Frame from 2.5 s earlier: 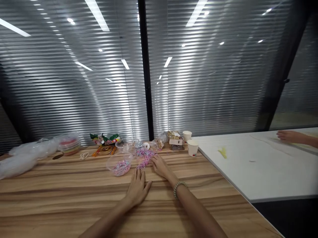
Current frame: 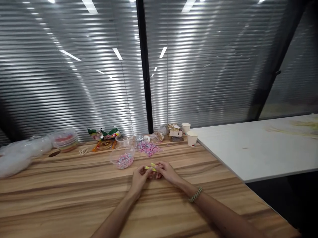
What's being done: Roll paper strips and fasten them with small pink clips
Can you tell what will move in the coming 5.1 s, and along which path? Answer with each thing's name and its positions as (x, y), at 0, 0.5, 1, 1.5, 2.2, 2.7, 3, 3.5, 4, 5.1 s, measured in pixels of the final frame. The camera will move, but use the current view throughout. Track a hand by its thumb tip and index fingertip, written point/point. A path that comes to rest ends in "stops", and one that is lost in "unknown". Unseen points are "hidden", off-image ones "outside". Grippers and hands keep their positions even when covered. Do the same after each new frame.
folded yellow paper strip: (152, 168) (156, 172) (152, 170) (155, 174) (162, 162) (162, 162) (161, 165) (166, 160) (159, 165) (155, 169)
small pink clip: hidden hidden hidden hidden (145, 157) (155, 169) (157, 168) (161, 169) (152, 165) (154, 168)
left hand: (152, 168)/(152, 168) (156, 172)/(154, 172) (156, 175)/(150, 169) (155, 174)/(154, 174) (148, 157)/(147, 156) (155, 169)/(155, 170) (157, 169)/(157, 171) (159, 173)/(161, 177) (151, 163)/(152, 164) (157, 172)/(155, 166)
right hand: (155, 165)/(153, 166) (156, 168)/(153, 171) (157, 173)/(155, 179) (158, 177)/(157, 182) (162, 162)/(160, 168) (158, 167)/(156, 167) (158, 169)/(155, 170) (162, 163)/(161, 163) (158, 167)/(153, 166) (158, 171)/(156, 176)

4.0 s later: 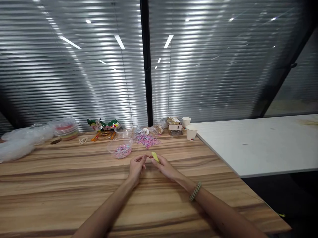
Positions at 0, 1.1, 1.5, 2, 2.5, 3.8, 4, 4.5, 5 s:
folded yellow paper strip: (155, 157) (151, 160) (150, 162) (151, 158) (156, 153) (153, 162) (154, 161) (155, 157) (159, 160)
small pink clip: (148, 157) (150, 159) (151, 160) (154, 159) (156, 158) (153, 165) (152, 161) (153, 158) hidden
left hand: (147, 155)/(149, 156) (153, 163)/(152, 157) (154, 165)/(153, 158) (155, 162)/(155, 166) (156, 165)/(158, 166) (151, 159)/(155, 160) (152, 160)/(155, 163) (151, 161)/(149, 154) (152, 161)/(152, 159)
right hand: (154, 159)/(150, 158) (154, 162)/(153, 167) (157, 164)/(152, 163) (158, 161)/(154, 160) (159, 156)/(158, 159) (157, 164)/(156, 163) (156, 162)/(156, 165) (157, 158)/(157, 165) (154, 162)/(153, 159)

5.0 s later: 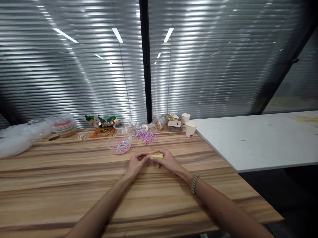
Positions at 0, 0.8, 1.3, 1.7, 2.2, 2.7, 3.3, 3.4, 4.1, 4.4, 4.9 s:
folded yellow paper strip: (157, 156) (161, 152) (160, 151) (159, 151) (160, 151) (159, 151) (153, 151) (153, 152) (152, 157) (152, 157) (151, 154)
small pink clip: hidden (145, 142) (149, 154) (151, 156) (153, 154) (151, 156) (149, 153) (150, 152) hidden hidden hidden
left hand: (150, 156)/(151, 154) (148, 144)/(147, 144) (150, 151)/(150, 152) (153, 154)/(153, 154) (152, 153)/(154, 151) (149, 152)/(150, 156) (149, 153)/(150, 149) (151, 154)/(150, 149) (153, 158)/(153, 157) (150, 158)/(152, 157) (153, 157)/(153, 157)
right hand: (153, 158)/(152, 155) (159, 146)/(157, 151) unknown

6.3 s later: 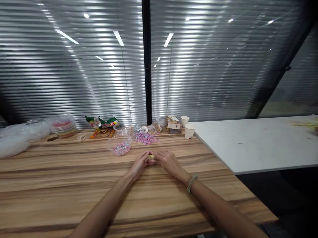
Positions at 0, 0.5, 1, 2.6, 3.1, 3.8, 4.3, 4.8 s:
tangled bunch of pink and blue clips: hidden hidden hidden hidden hidden (146, 139) (144, 152) (147, 160)
right hand: (158, 160)/(153, 156) (155, 159)/(151, 159) (155, 156)/(153, 153) (156, 157)/(154, 156) (156, 162)/(155, 161) (157, 161)/(155, 161) (157, 157)/(156, 157) (184, 149)/(185, 154)

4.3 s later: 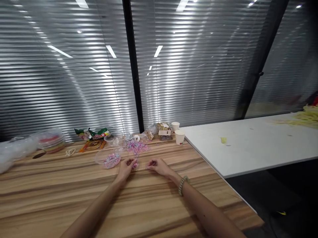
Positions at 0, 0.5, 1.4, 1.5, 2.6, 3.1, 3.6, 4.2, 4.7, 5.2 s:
folded yellow paper strip: (224, 140) (224, 140) (216, 137) (214, 137) (136, 164) (140, 164) (136, 165) (136, 166) (135, 168) (135, 170)
tangled bunch of pink and blue clips: (135, 163) (138, 172) (137, 170) (137, 170) (139, 175) stops
left hand: (138, 159)/(137, 161) (140, 164)/(140, 166) (138, 161)/(138, 163) (138, 161)/(138, 163) (141, 167)/(140, 165) (142, 168)/(140, 163) (143, 169)/(141, 164) (141, 166)/(142, 164) (144, 170)/(144, 168) (143, 171)/(143, 169)
right hand: (147, 167)/(148, 167) (174, 156)/(177, 162) (220, 141)/(220, 143) (217, 141)/(218, 143) (144, 168)/(141, 169) (148, 163)/(146, 164) (148, 164)/(145, 165) (147, 167)/(143, 166) (146, 177)/(141, 165) (148, 174)/(141, 166)

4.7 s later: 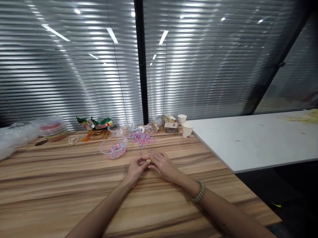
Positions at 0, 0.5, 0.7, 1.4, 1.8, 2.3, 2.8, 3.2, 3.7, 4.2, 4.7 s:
folded yellow paper strip: (149, 161) (149, 162) (150, 161) (152, 157) (154, 159) (155, 159) (156, 159) (159, 155) (154, 159) (150, 160) (149, 162)
tangled bunch of pink and blue clips: (146, 168) (146, 168) (146, 167) (147, 166) (149, 166) (149, 167) (151, 166) (154, 165) (148, 168) stops
left hand: (151, 162)/(150, 160) (151, 163)/(150, 160) (148, 167)/(145, 164) (150, 164)/(149, 165) (150, 163)/(151, 162) (151, 162)/(151, 162) (152, 162)/(152, 164) (150, 168)/(154, 168) (149, 162)/(151, 158) (149, 163)/(149, 157) (150, 162)/(150, 163)
right hand: (153, 169)/(148, 156) (155, 166)/(147, 158) (156, 164)/(152, 162) (155, 159)/(153, 161) (153, 162)/(153, 162) (154, 161)/(153, 162) (155, 161)/(153, 159) (157, 156)/(155, 157) (154, 163)/(150, 154) (154, 164)/(150, 152) (154, 166)/(149, 162)

